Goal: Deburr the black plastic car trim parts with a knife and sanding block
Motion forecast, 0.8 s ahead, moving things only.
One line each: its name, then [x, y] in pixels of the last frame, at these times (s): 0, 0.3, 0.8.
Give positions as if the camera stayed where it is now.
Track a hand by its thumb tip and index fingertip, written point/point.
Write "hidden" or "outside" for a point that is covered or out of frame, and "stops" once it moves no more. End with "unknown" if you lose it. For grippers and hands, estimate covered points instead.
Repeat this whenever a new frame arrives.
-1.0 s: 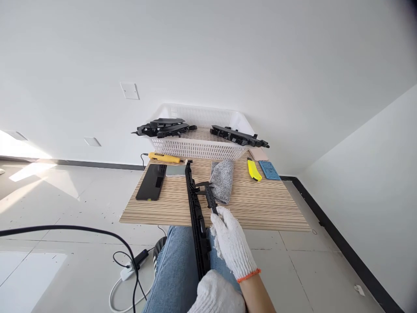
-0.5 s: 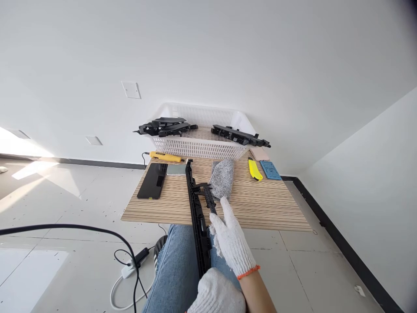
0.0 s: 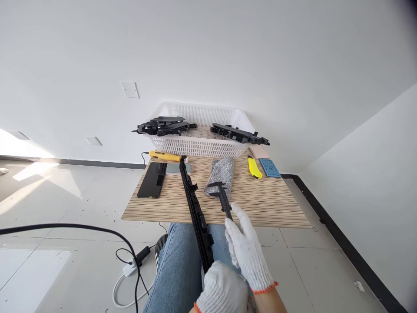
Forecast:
black caliper: [223, 198] [236, 229] [235, 233]
left hand: [248, 297]/[243, 274] [259, 291]/[251, 285] [252, 283]/[248, 278]
right hand: [225, 219]/[230, 206] [244, 250]/[245, 237] [248, 253]/[243, 250]

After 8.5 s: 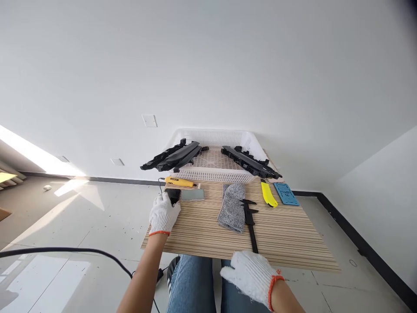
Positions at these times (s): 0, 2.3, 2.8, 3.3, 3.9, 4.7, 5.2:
right hand: [229, 269]/[236, 280] [225, 246]/[235, 265] [225, 244]/[237, 263] [230, 231]/[241, 241] [258, 189]/[263, 184] [249, 173]/[253, 162] [257, 170]/[259, 165]

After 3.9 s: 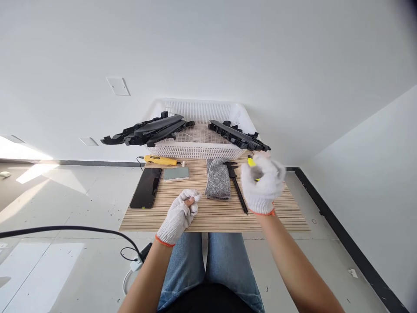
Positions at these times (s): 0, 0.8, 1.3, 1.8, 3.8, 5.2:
left hand: [198, 197]/[192, 196] [194, 206]/[189, 198] [191, 210]/[186, 200] [188, 213]/[184, 202] [240, 175]/[235, 185] [244, 175]/[239, 187]
right hand: [242, 164]/[248, 159] [234, 147]/[238, 134] [242, 143]/[245, 139] unknown

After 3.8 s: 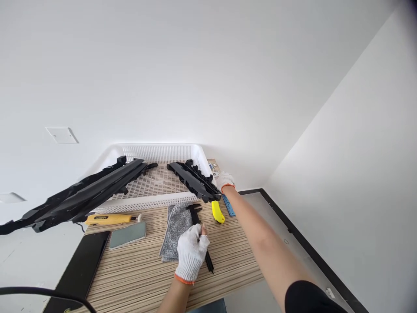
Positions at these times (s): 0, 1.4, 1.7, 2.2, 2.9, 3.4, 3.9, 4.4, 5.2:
smartphone in pale pink case: hidden hidden [244, 202] [238, 209] [240, 210] [239, 209] [236, 210] stops
left hand: [203, 226]/[198, 241] [206, 226]/[203, 242] [211, 229]/[211, 243] [214, 231]/[212, 244] [215, 231]/[213, 244] [215, 232]/[214, 244] [230, 218]/[226, 209] [228, 208]/[222, 209] [226, 207]/[221, 209]

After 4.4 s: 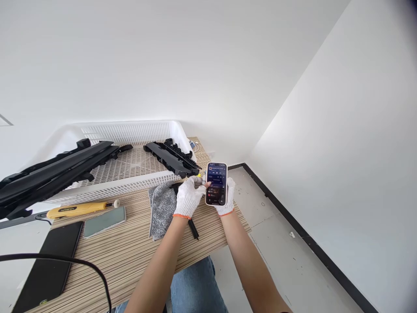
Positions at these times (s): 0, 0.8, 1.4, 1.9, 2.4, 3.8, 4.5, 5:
smartphone in pale pink case: [216, 183] [215, 184] [215, 184] [214, 184] [215, 184] [229, 217] stops
left hand: [209, 184]/[203, 185] [206, 183]/[202, 185] [207, 182]/[201, 186] [207, 185]/[200, 187] [205, 182]/[201, 187] [189, 247]/[199, 235] [224, 215]/[216, 205] [208, 210]/[205, 203]

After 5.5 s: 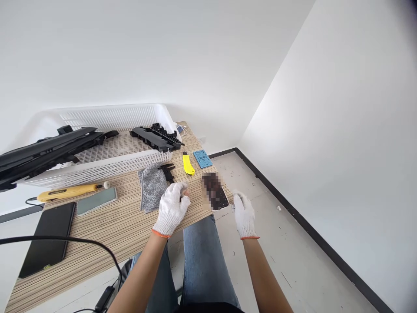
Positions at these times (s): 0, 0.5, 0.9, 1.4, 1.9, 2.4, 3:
left hand: [184, 193]/[186, 188] [182, 192]/[184, 190] [181, 192]/[182, 192] [188, 193]/[188, 187] [209, 186]/[200, 176] [212, 196]/[202, 180] [212, 198]/[200, 181]

